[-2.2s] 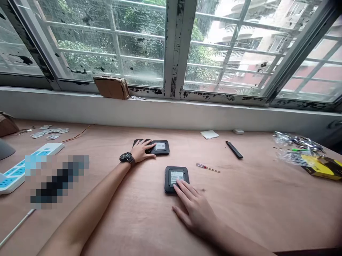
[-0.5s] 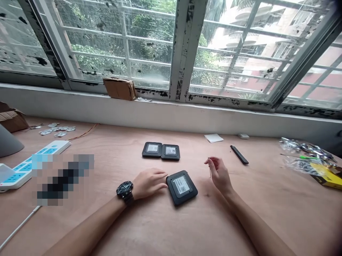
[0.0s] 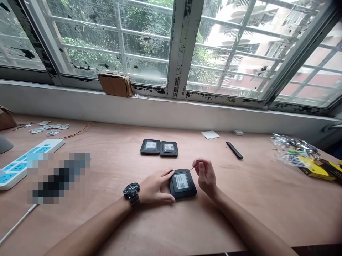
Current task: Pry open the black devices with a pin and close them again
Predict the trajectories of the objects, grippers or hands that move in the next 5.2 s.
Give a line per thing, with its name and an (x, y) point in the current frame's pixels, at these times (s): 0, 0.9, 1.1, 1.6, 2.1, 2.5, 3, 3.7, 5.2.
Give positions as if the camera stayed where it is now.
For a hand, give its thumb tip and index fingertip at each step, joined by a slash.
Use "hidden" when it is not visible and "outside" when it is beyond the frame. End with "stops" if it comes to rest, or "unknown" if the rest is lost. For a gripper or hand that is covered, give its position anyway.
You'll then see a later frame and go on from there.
small red-handled screwdriver pin: (194, 166) (190, 165) (189, 167) (192, 166) (174, 165) (174, 163) (196, 155) (202, 164) (202, 164)
left hand: (175, 203)/(177, 171) (170, 198)/(173, 168) (168, 199)/(171, 169) (170, 199)/(171, 172) (167, 196)/(168, 174) (167, 195)/(169, 173) (167, 192)/(168, 173) (180, 204)/(178, 164) (175, 201)/(172, 161)
right hand: (200, 164)/(197, 162) (197, 157)/(191, 151) (191, 161)/(190, 160) (197, 158)/(195, 158) (178, 158)/(176, 157) (180, 154)/(173, 148) (193, 158)/(191, 155) (187, 172)/(187, 172) (176, 176)/(186, 170)

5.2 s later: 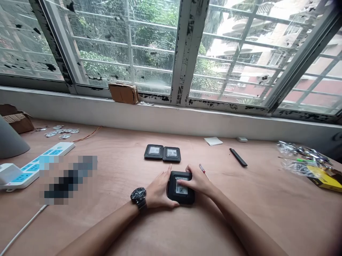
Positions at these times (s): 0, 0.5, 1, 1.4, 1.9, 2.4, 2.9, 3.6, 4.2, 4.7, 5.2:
black box device with green circuit board: (181, 188) (167, 187) (155, 188) (167, 183) (167, 182) (167, 182) (182, 188) (180, 190) (179, 189) (180, 187) (183, 187)
black device cover with label: (182, 186) (195, 179) (190, 182) (193, 184) (192, 184) (194, 183) (214, 180) (180, 186) (179, 186) (181, 185) (183, 185)
left hand: (177, 206)/(175, 166) (169, 204)/(161, 171) (151, 202)/(149, 178) (163, 195)/(162, 172) (152, 204)/(153, 178) (152, 201)/(154, 169) (170, 207)/(173, 170) (159, 182)/(162, 174) (157, 181)/(161, 173) (157, 180)/(160, 173) (173, 206)/(184, 201)
right hand: (179, 181)/(188, 176) (194, 177)/(198, 172) (202, 180)/(201, 182) (204, 182)/(201, 185) (203, 188)/(199, 169) (203, 197)/(199, 167) (221, 170)/(209, 157) (172, 203)/(167, 172) (171, 205)/(167, 174) (179, 205)/(175, 170) (188, 208)/(187, 174)

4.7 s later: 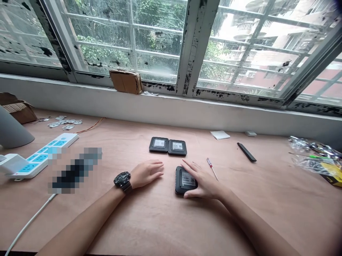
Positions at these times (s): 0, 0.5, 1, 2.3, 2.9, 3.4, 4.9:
small red-handled screwdriver pin: (212, 169) (212, 169) (212, 169) (212, 169) (213, 163) (211, 156) (199, 165)
left hand: (163, 174)/(166, 167) (180, 200)/(191, 196) (181, 199)/(190, 196) (177, 196)/(190, 193) (174, 187)/(178, 169) (178, 190)/(178, 169) (180, 192)/(180, 168)
right hand: (186, 199)/(182, 164) (195, 202)/(194, 168) (194, 200)/(193, 169) (199, 188)/(198, 164) (213, 163)/(210, 163) (219, 149)/(210, 147) (202, 157)/(195, 158)

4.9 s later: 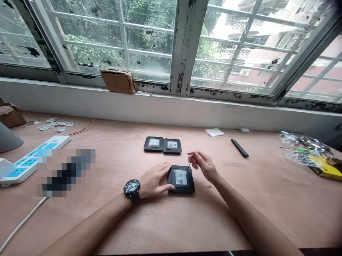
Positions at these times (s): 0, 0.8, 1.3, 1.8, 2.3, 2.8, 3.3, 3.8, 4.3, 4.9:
black box device with green circuit board: (181, 180) (183, 182) (183, 182) (183, 182) (180, 177) (174, 175) (128, 165) (137, 141) (152, 143) (154, 145)
black box device with green circuit board: (172, 146) (172, 146) (172, 146) (172, 146) (172, 146) (172, 146) (172, 146) (178, 152) (183, 178) (185, 179)
black box device with white label: (154, 144) (154, 144) (154, 144) (154, 144) (154, 144) (154, 144) (154, 144) (154, 144) (169, 146) (172, 147)
black device cover with label: (181, 178) (183, 180) (183, 180) (183, 180) (180, 175) (174, 174) (128, 164) (137, 140) (152, 142) (154, 143)
black device cover with label: (172, 145) (172, 145) (172, 145) (172, 145) (172, 145) (172, 145) (172, 145) (178, 150) (183, 176) (185, 177)
small red-handled screwdriver pin: (190, 162) (177, 163) (171, 164) (196, 155) (211, 160) (212, 162) (216, 166) (216, 166) (216, 166) (207, 165)
left hand: (174, 189)/(174, 166) (167, 192)/(167, 163) (161, 180)/(164, 163) (162, 176)/(167, 164) (172, 193)/(179, 181) (190, 189)/(186, 168) (142, 171)/(141, 156) (147, 150)/(147, 137) (162, 153)/(165, 142) (192, 196)/(192, 178)
right hand: (195, 154)/(188, 155) (185, 153)/(183, 155) (181, 155)/(174, 158) (198, 148)/(202, 149) (203, 160)/(206, 160) (201, 163)/(205, 164) (187, 163)/(184, 156) (178, 171)/(177, 155) (189, 203)/(184, 183) (206, 165)/(206, 166)

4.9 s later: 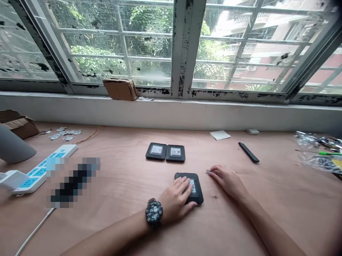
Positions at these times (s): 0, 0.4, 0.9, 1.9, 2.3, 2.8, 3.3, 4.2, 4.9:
small red-handled screwdriver pin: (212, 173) (222, 173) (205, 173) (199, 177) (183, 175) (182, 174) (191, 167) (224, 171) (224, 171)
left hand: (196, 208)/(196, 188) (178, 199)/(190, 188) (181, 210)/(187, 186) (174, 201)/(179, 181) (163, 181)/(167, 176) (163, 182)/(167, 179) (163, 179)/(166, 174) (192, 213)/(186, 170) (187, 207)/(182, 165)
right hand: (211, 172)/(211, 173) (223, 167)/(219, 159) (209, 169)/(205, 163) (204, 168)/(199, 167) (188, 166)/(185, 169) (188, 168)/(183, 159) (201, 159)/(193, 154) (195, 180)/(197, 178) (181, 182)/(192, 174)

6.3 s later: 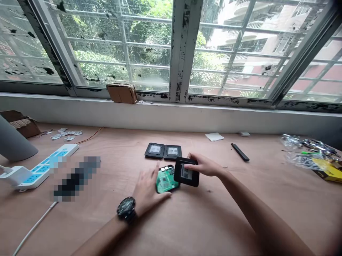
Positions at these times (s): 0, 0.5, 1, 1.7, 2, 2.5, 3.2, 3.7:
black box device with green circuit board: (167, 180) (155, 183) (165, 184) (165, 184) (183, 184) stops
black device cover with label: (186, 172) (192, 185) (193, 184) (194, 183) (218, 186) (184, 180) (182, 183) (181, 183)
left hand: (171, 195)/(159, 162) (154, 194)/(150, 171) (153, 204)/(151, 175) (155, 201)/(156, 168) (172, 201)/(174, 167) (157, 180)/(160, 167) (156, 177)/(160, 168) (156, 177)/(159, 169)
right hand: (185, 167)/(189, 166) (206, 181)/(201, 182) (213, 189)/(208, 177) (205, 199)/(204, 169) (224, 187)/(223, 162) (175, 192)/(172, 167) (172, 199)/(170, 173) (172, 196)/(171, 173)

